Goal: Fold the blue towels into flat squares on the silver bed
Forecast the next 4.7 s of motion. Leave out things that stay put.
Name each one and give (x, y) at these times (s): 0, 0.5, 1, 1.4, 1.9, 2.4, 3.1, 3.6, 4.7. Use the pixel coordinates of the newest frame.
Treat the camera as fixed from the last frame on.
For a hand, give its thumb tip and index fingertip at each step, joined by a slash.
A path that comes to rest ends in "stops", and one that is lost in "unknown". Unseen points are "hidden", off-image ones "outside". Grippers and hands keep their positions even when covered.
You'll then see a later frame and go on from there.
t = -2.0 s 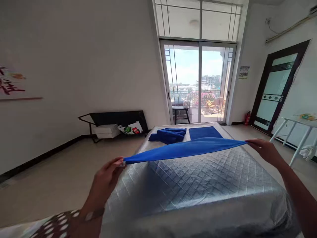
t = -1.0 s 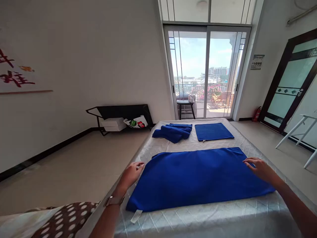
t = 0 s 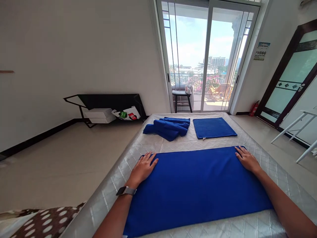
right hand: (235, 152)/(234, 147) (204, 151)/(203, 144) (200, 157)/(200, 150) (236, 151)/(237, 145) (219, 150)/(219, 143) (196, 159)/(197, 151) (240, 152)/(241, 146) (176, 164)/(176, 154) (234, 150)/(235, 143)

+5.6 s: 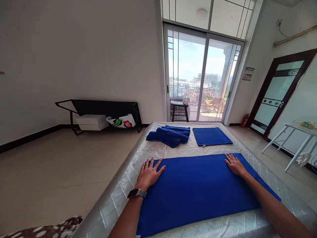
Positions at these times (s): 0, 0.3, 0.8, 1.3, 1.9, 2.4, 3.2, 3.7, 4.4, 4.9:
right hand: (224, 159)/(224, 154) (232, 158)/(232, 153) (233, 157)/(233, 151) (182, 170)/(183, 161) (233, 158)/(234, 153) (230, 155)/(231, 150) (211, 160)/(213, 154) (232, 157)/(234, 152) (232, 156)/(234, 152) (192, 173)/(195, 160)

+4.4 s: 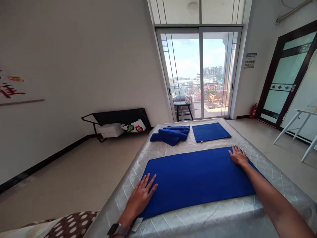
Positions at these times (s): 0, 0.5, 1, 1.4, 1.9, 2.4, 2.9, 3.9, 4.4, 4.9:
left hand: (155, 185)/(155, 174) (158, 183)/(157, 172) (157, 183)/(156, 172) (156, 185)/(156, 174) (153, 174)/(154, 165) (159, 165)/(157, 158) stops
right hand: (229, 149)/(232, 145) (187, 167)/(191, 156) (198, 175)/(204, 162) (242, 163)/(247, 156) (242, 165)/(247, 157) (244, 165)/(248, 157) (182, 166)/(185, 157) (231, 151)/(233, 146) (188, 164)/(188, 156) (232, 150)/(233, 145)

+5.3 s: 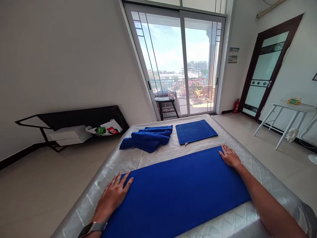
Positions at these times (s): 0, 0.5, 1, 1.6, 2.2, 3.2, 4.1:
blue towel: (179, 192) (179, 192) (185, 191) (189, 177) (181, 179) (159, 192) (159, 192)
left hand: (126, 183)/(128, 173) (130, 181)/(131, 172) (139, 174)/(140, 166) (227, 146)/(221, 150) (219, 145)/(217, 147) (123, 170)/(121, 171) outside
right hand: (219, 151)/(221, 144) (231, 157)/(229, 152) (258, 183)/(255, 182) (244, 184)/(238, 179) (226, 189)/(220, 188) outside outside

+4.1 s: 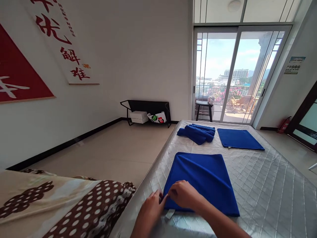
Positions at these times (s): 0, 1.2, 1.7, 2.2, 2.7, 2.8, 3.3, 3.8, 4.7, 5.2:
blue towel: (201, 180) (198, 176) (218, 180) (260, 205) (286, 206) (294, 216) outside outside (250, 191) (229, 187)
left hand: (166, 194)/(162, 199) (164, 196)/(164, 199) (207, 191)/(196, 190) (261, 234)/(257, 221) (235, 202)/(218, 190) (239, 201)/(218, 184) (275, 191)/(234, 165) (282, 207)/(243, 172) (218, 204)/(219, 206) (196, 209)/(199, 209)
right hand: (170, 191)/(168, 196) (195, 145)/(192, 144) (238, 158)/(232, 154) (301, 179)/(280, 165) outside outside outside outside (223, 154)/(220, 153) (203, 167)/(199, 158)

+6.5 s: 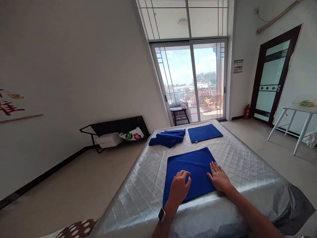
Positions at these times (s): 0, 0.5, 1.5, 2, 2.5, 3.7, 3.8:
left hand: (188, 176)/(191, 175) (190, 173)/(188, 166) (206, 157)/(204, 151) (177, 160)/(173, 156) (168, 161)/(168, 158) (167, 160)/(167, 162) (167, 160)/(167, 162)
right hand: (207, 172)/(209, 163) (208, 172)/(210, 163) (203, 155)/(202, 148) (201, 153)/(203, 148) (206, 152)/(206, 148) (208, 149)/(206, 150) (208, 149)/(206, 150)

